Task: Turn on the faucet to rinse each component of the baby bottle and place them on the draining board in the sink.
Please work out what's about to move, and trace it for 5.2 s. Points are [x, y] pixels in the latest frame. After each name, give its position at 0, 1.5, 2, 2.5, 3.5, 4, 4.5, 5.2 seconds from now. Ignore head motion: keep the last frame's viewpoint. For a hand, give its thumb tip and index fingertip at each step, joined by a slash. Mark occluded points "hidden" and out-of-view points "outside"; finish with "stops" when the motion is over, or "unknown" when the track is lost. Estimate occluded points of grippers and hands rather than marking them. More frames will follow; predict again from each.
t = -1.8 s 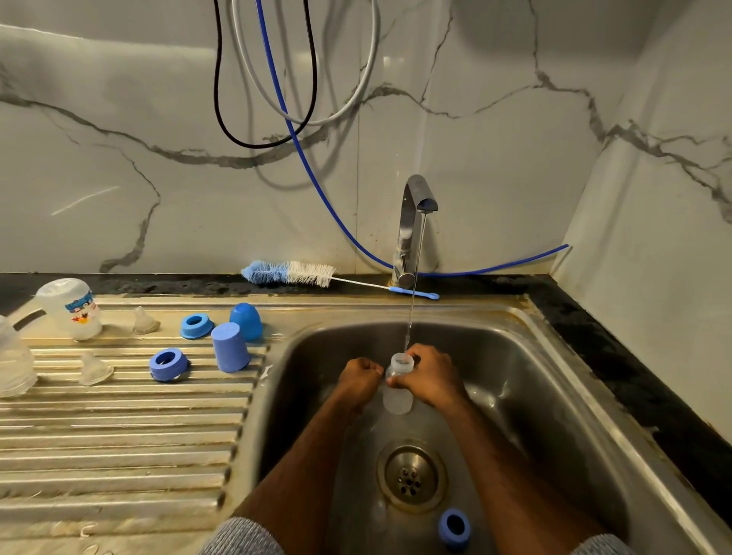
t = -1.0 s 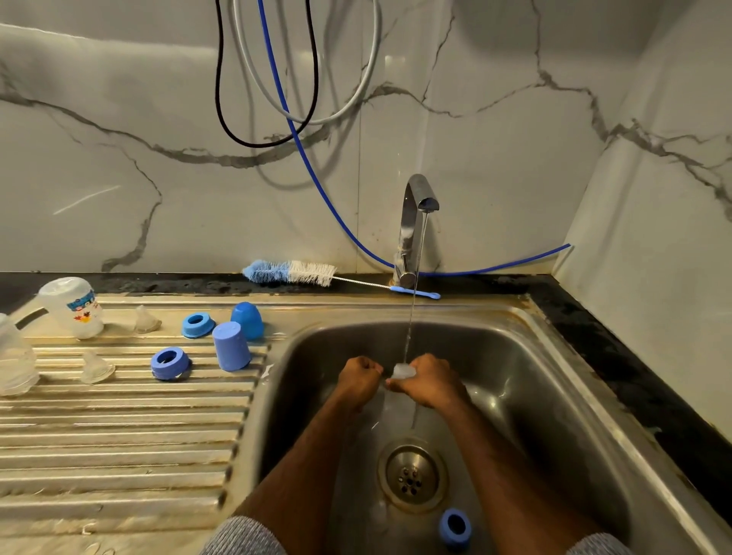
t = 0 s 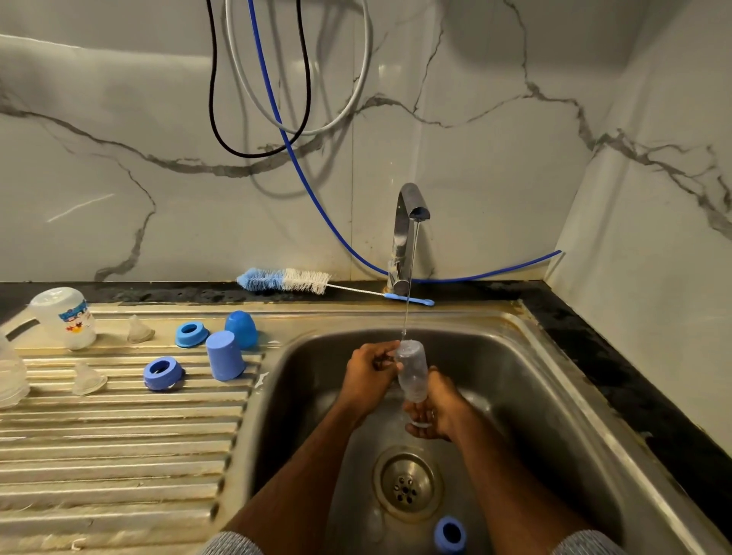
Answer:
clear plastic baby bottle: [412, 371] [384, 367] [394, 370] [399, 368] [406, 392] [375, 432] [208, 406] outside
left hand: [398, 364]/[402, 344] [365, 357]/[367, 361] [397, 377]/[385, 350] [407, 370]/[398, 343] [364, 398]/[355, 377] [300, 397]/[300, 392] [127, 426]/[124, 415] outside
right hand: [430, 370]/[407, 399] [404, 369]/[395, 349] [419, 369]/[413, 367] [412, 373]/[404, 375] [396, 368]/[398, 363] [367, 441]/[370, 398] [221, 415]/[231, 352] outside

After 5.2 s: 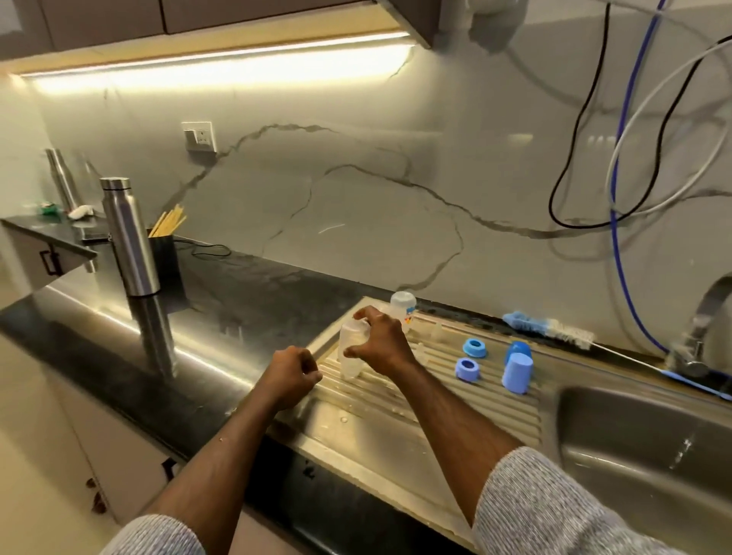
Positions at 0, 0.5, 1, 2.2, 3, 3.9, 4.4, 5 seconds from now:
clear silicone bottle nipple: hidden hidden hidden [670, 483] [681, 452] [693, 437] [694, 442] [670, 426]
left hand: [320, 377]/[317, 375] [332, 375]/[329, 374] [455, 384]/[443, 392] [641, 457]/[644, 454] [675, 439]/[688, 450] [693, 433]/[697, 433] [691, 432]/[699, 443] [666, 420]/[673, 426]
right hand: [342, 353]/[355, 317] [346, 356]/[361, 313] [485, 387]/[493, 352] [695, 493]/[685, 486] [683, 438]/[673, 430] [700, 434]/[689, 426] [698, 424]/[689, 428] [675, 424]/[671, 414]

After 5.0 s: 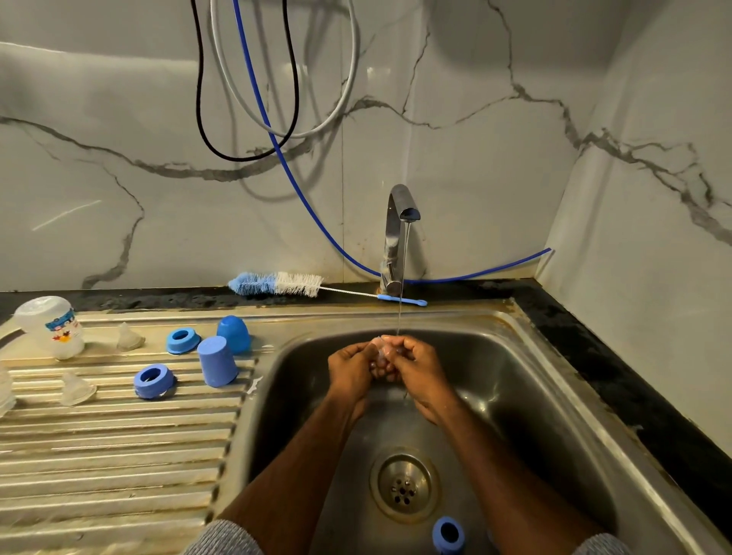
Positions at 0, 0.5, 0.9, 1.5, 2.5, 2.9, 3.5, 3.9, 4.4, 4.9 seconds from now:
clear silicone bottle nipple: [381, 351] [392, 364] [390, 374] [392, 385] [396, 363] [391, 368] [373, 370] [206, 395] [10, 446] hidden
left hand: [377, 347]/[385, 349] [367, 351]/[379, 366] [368, 367]/[378, 367] [371, 377]/[382, 371] [386, 368]/[391, 378] [386, 382]/[389, 390] [317, 380]/[320, 386] [93, 445]/[91, 461] outside [55, 443]/[55, 450]
right hand: [383, 348]/[379, 340] [391, 366]/[389, 356] [383, 374]/[385, 369] [387, 381]/[387, 384] [405, 353]/[401, 359] [393, 367]/[394, 363] [372, 368]/[374, 367] [196, 405]/[194, 393] outside [91, 415]/[88, 407]

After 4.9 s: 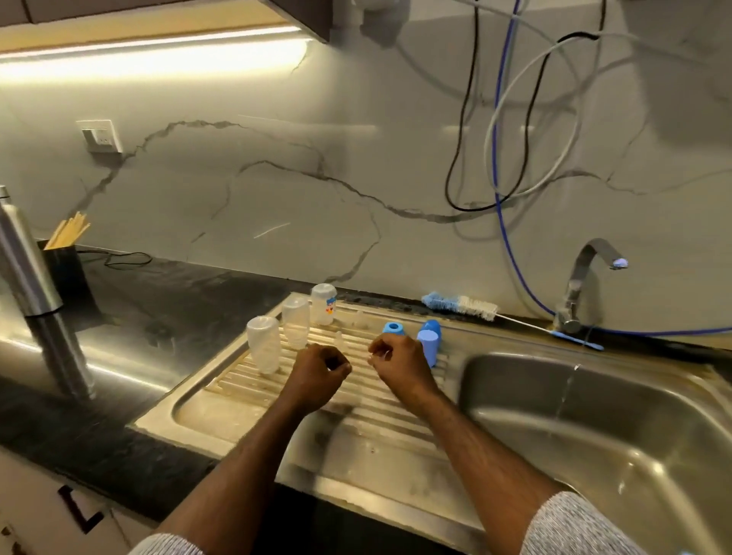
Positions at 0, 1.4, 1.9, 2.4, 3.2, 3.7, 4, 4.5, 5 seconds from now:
blue bottle screw ring: hidden [577, 417] [567, 393] [571, 383] [558, 373] [569, 383] [570, 385] [574, 384] [566, 381]
left hand: [350, 367]/[351, 371] [559, 414]/[560, 411] [562, 393]/[568, 395] [567, 386]/[570, 391] [552, 383]/[560, 371] [570, 384]/[559, 373] [576, 388]/[567, 377] [577, 396]/[573, 377] [571, 387]/[563, 368]
right hand: [367, 358]/[367, 352] [573, 426]/[578, 413] [569, 390]/[562, 386] [569, 373]/[568, 379] [568, 371]/[570, 372] [582, 382]/[572, 387] [578, 376]/[562, 391] [565, 367]/[571, 382] [583, 370]/[564, 386]

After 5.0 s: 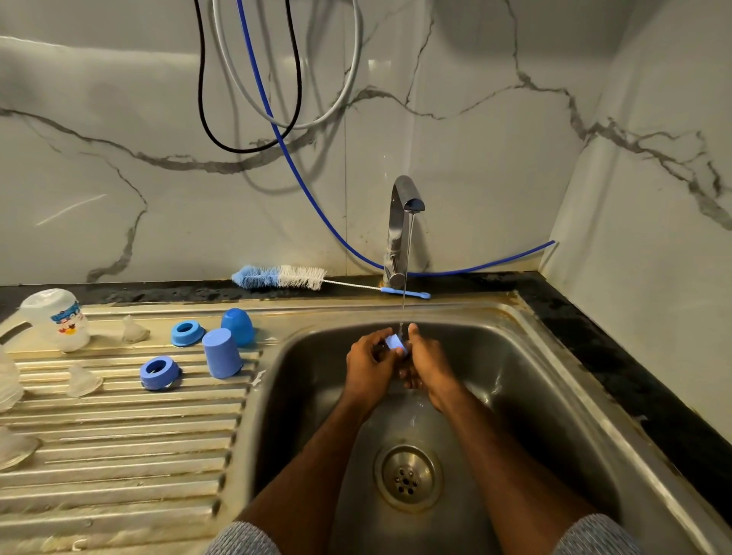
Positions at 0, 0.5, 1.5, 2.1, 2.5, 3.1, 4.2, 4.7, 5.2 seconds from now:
blue bottle screw ring: [396, 343] [401, 345] [404, 351] [396, 347] [396, 344] [396, 351] [118, 431] [113, 438] [113, 438]
left hand: [399, 350]/[392, 330] [406, 365]/[396, 339] [410, 366]/[406, 354] [399, 361]/[388, 341] [393, 365]/[388, 336] [382, 383]/[385, 365] [38, 455]/[32, 466] [312, 382]/[306, 397] [412, 419]/[407, 425]
right hand: [411, 327]/[396, 347] [409, 321]/[398, 343] [410, 324]/[397, 342] [407, 339]/[394, 357] [410, 338]/[396, 348] [389, 360]/[404, 347] [89, 467]/[106, 406] [372, 415]/[367, 405] [492, 520]/[488, 487]

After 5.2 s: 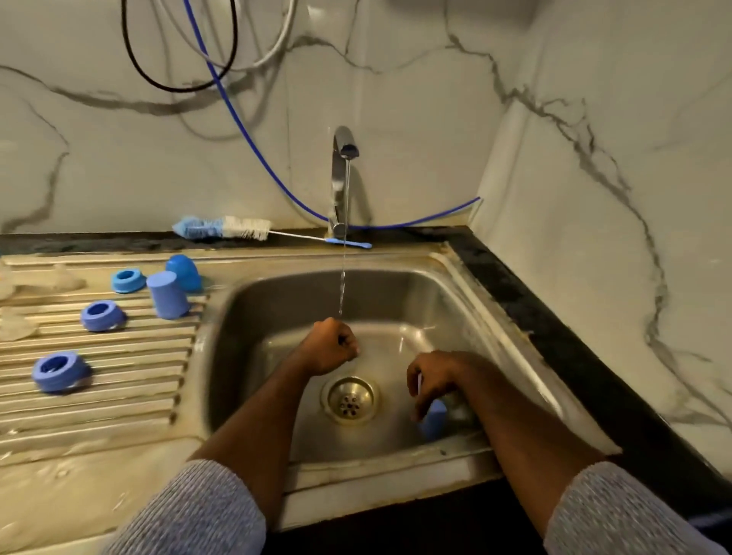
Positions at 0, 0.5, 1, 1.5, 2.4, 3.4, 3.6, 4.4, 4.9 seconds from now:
blue bottle cap: [433, 419] [338, 313] [343, 285] [331, 277] [331, 281] [340, 280] [334, 286] [340, 311] [340, 320]
left hand: [354, 349]/[349, 354] [342, 337]/[330, 306] [329, 287]/[352, 297] [319, 284]/[337, 281] [316, 281]/[336, 287] [331, 276]/[320, 276] [341, 289]/[318, 272] [314, 311]/[318, 305] [315, 312]/[319, 307]
right hand: [417, 420]/[416, 399] [341, 312]/[341, 303] [334, 288]/[333, 277] [344, 265]/[328, 262] [339, 267]/[324, 262] [348, 268]/[342, 277] [347, 299]/[339, 280] [339, 331]/[342, 313] [338, 325]/[347, 316]

